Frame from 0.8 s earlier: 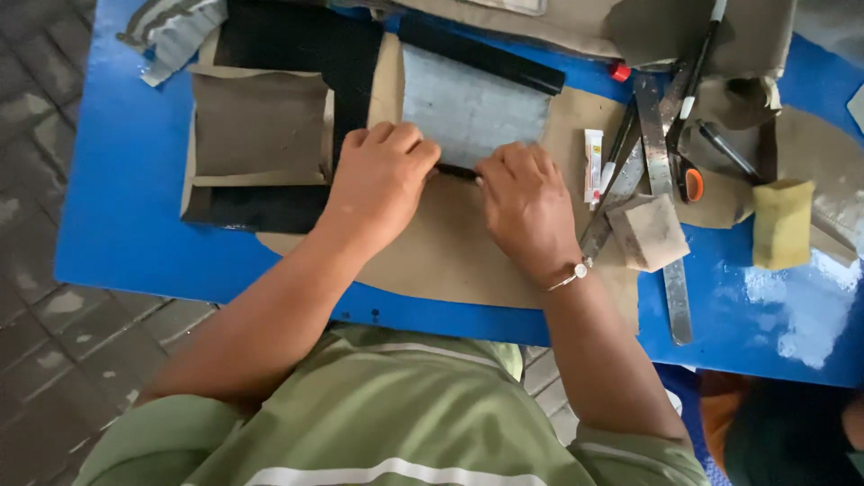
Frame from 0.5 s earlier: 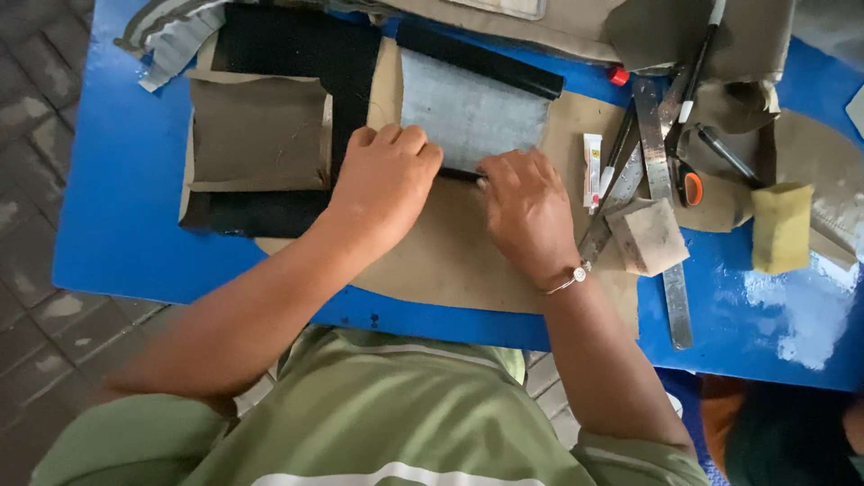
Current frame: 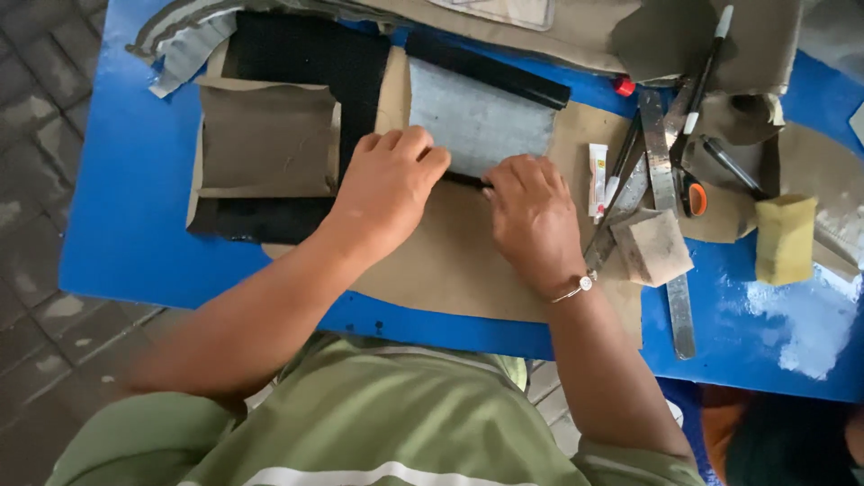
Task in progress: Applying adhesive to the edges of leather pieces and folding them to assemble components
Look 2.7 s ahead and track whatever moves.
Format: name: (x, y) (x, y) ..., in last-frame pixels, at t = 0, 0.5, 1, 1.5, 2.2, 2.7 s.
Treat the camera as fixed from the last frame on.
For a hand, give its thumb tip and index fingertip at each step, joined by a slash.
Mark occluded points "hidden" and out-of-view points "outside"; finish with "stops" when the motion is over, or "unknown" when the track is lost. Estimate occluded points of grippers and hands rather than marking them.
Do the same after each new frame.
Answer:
left hand: (411, 180)/(434, 171) (431, 168)/(434, 176) (449, 218)/(468, 172) (450, 207)/(469, 149) (446, 168)/(472, 134) (445, 170)/(448, 167)
right hand: (489, 191)/(490, 183) (491, 183)/(494, 182) (478, 212)/(477, 170) (476, 207)/(485, 152) (483, 181)/(487, 135) (495, 190)/(477, 160)

